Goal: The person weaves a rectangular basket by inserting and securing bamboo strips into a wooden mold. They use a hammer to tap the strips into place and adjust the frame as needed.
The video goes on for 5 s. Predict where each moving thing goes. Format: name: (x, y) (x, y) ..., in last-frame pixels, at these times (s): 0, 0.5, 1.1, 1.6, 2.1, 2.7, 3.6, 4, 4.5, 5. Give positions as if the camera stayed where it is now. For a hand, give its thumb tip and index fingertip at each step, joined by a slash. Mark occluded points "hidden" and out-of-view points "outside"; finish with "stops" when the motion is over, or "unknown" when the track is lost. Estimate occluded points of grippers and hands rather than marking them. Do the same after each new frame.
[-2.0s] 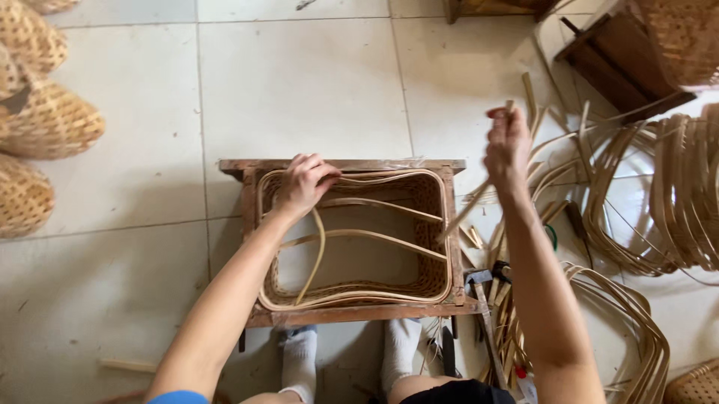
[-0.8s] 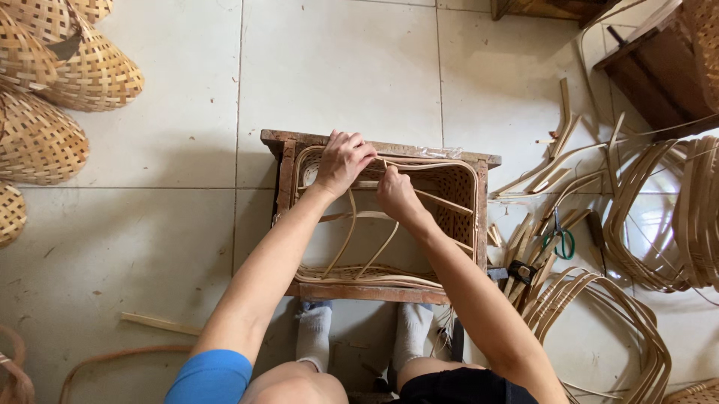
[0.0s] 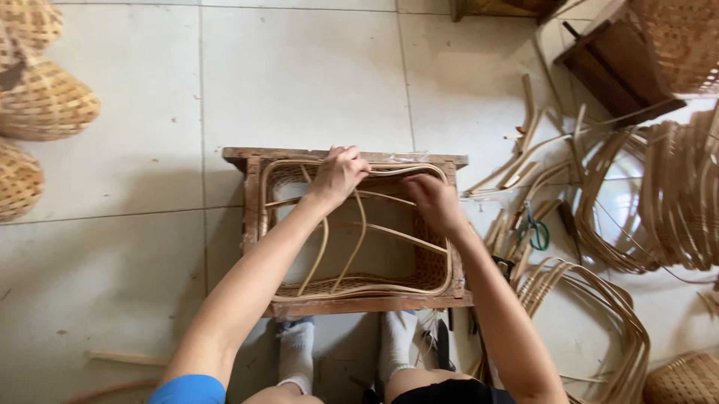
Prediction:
wooden-handled hammer: (501, 294) (501, 294) (501, 294) (501, 294) (508, 302) (519, 221) (530, 311) (344, 299) (307, 318) (304, 201)
left hand: (365, 171)/(365, 170) (374, 174)/(373, 163) (403, 176)/(381, 152) (409, 174)/(383, 155) (405, 175)/(382, 154) (404, 177)/(381, 157) (405, 179)/(383, 158) (388, 177)/(383, 164) (382, 175)/(385, 149) (270, 219)/(249, 198)
right hand: (415, 187)/(412, 185) (499, 215)/(508, 208) (479, 230)/(481, 229) (478, 242)/(486, 236) (486, 304)/(496, 297) (471, 213)/(464, 189) (488, 300)/(450, 274) (371, 306)/(359, 266) (337, 318)/(317, 285) (341, 203)/(317, 174)

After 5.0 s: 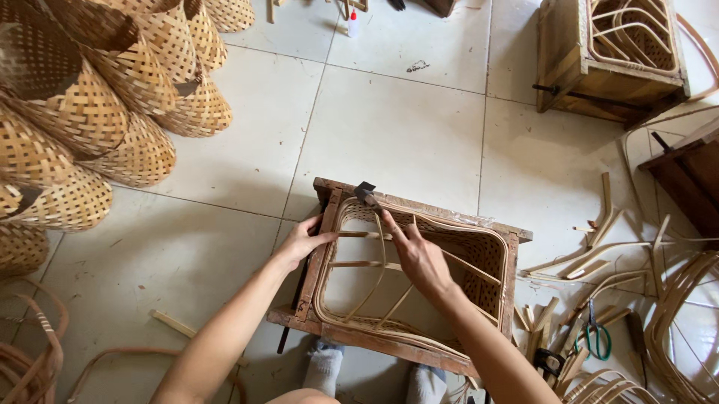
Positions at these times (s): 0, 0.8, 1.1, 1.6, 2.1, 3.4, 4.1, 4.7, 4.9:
wooden-handled hammer: (390, 224) (505, 258) (564, 302) (566, 358) stops
left hand: (338, 238)/(322, 216) (415, 216)/(419, 216) (450, 231)/(456, 214) (472, 233)/(453, 209) (448, 228)/(448, 209) (439, 213)/(437, 211) (440, 212)/(437, 211) (441, 207)/(438, 206) (442, 207)/(440, 206)
right hand: (407, 239)/(394, 209) (503, 282)/(513, 250) (548, 318)/(568, 306) (546, 362)/(572, 359) (553, 324)/(553, 324) (461, 226)/(460, 235) (453, 233)/(453, 238) (450, 227)/(446, 232) (446, 228)/(445, 228)

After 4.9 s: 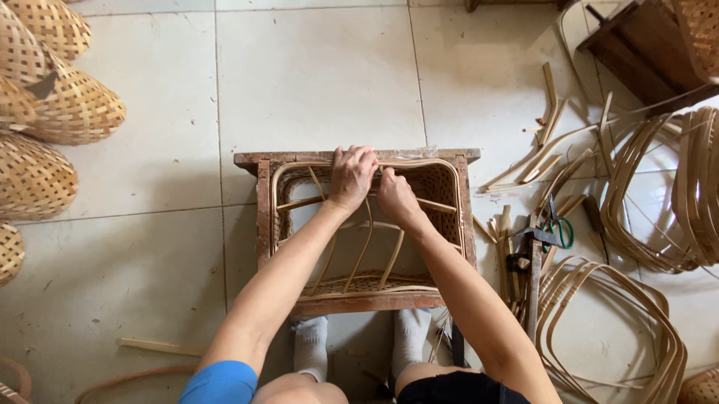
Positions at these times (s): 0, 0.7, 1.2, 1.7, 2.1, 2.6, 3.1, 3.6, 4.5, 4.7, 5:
wooden-handled hammer: (534, 278) (534, 278) (534, 278) (534, 278) (534, 278) (534, 278) (534, 278) (534, 278) (511, 235) (410, 202) (373, 192)
bamboo brace strip: (401, 233) (386, 232) stops
bamboo brace strip: hidden (466, 218) (500, 181) (432, 217) (424, 229) stops
left hand: (375, 158)/(372, 158) (385, 166)/(383, 164) (389, 165)/(389, 162) (392, 159)/(389, 163) (389, 157)/(388, 160) (388, 159)/(385, 159) (387, 156)/(384, 158) (338, 167)/(342, 165) (327, 172)/(327, 171) (324, 171)/(326, 170) (320, 169)/(325, 168)
right hand: (386, 178)/(387, 178) (463, 192)/(469, 189) (490, 165)/(504, 150) (438, 150)/(431, 159) (425, 168)/(421, 175) (412, 177)/(415, 184) (404, 183)/(408, 183) (476, 210)/(478, 194) (504, 245)/(510, 225) (413, 220)/(409, 186) (383, 211)/(376, 177)

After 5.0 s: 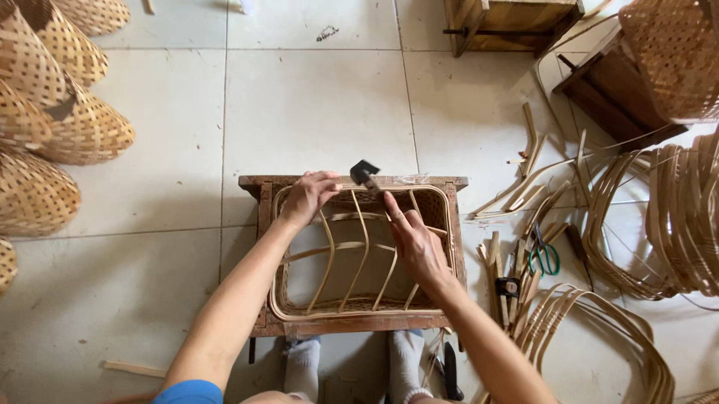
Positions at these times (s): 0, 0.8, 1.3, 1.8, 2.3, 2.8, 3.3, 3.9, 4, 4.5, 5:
wooden-handled hammer: (388, 206) (458, 218) (493, 247) (505, 264) (496, 288) (462, 355) (402, 360) (321, 353) (311, 343) (298, 272) (335, 225)
left hand: (335, 188)/(339, 187) (341, 189)/(342, 186) (342, 189)/(341, 189) (342, 186)/(341, 185) (340, 186)/(339, 184) (277, 275)/(250, 235) (277, 303)/(261, 271) (240, 273)/(252, 271) (235, 272)/(256, 270) (280, 297)/(260, 270) (279, 301)/(267, 279)
right hand: (396, 226)/(390, 193) (454, 233)/(454, 202) (483, 262)/(491, 233) (487, 282)/(500, 257) (484, 301)/(492, 273) (459, 369)/(459, 340) (416, 360)/(398, 332) (356, 334)/(320, 321) (348, 327)/(314, 314) (324, 259)/(304, 237) (359, 225)/(346, 197)

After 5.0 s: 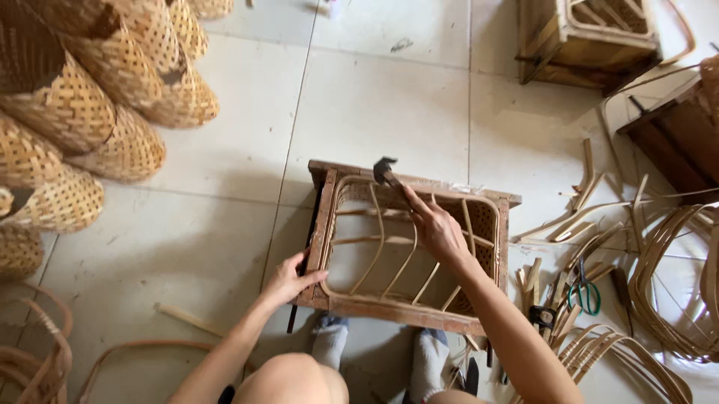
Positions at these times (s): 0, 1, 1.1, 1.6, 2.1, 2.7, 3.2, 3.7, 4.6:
wooden mold holding a woven basket: (409, 247) (409, 247) (409, 247) (409, 247) (409, 247) (400, 270) (399, 272) (401, 272) (411, 243)
wooden-handled hammer: (410, 200) (561, 259) (547, 273) (557, 277) (543, 259) stops
left hand: (324, 274)/(313, 252) (338, 194)/(309, 195) (335, 193)/(307, 193) (306, 225)/(314, 211) (302, 231)/(314, 211) (297, 258)/(297, 233) (293, 261)/(296, 235) (295, 259)/(299, 231) (344, 173)/(343, 160)
right hand: (414, 215)/(408, 185) (521, 297)/(532, 272) (521, 309)/(530, 283) (534, 297)/(542, 279) (507, 250)/(496, 251) (519, 277)/(505, 294) (520, 281)/(505, 297) (522, 281)/(504, 292) (483, 224)/(482, 215)

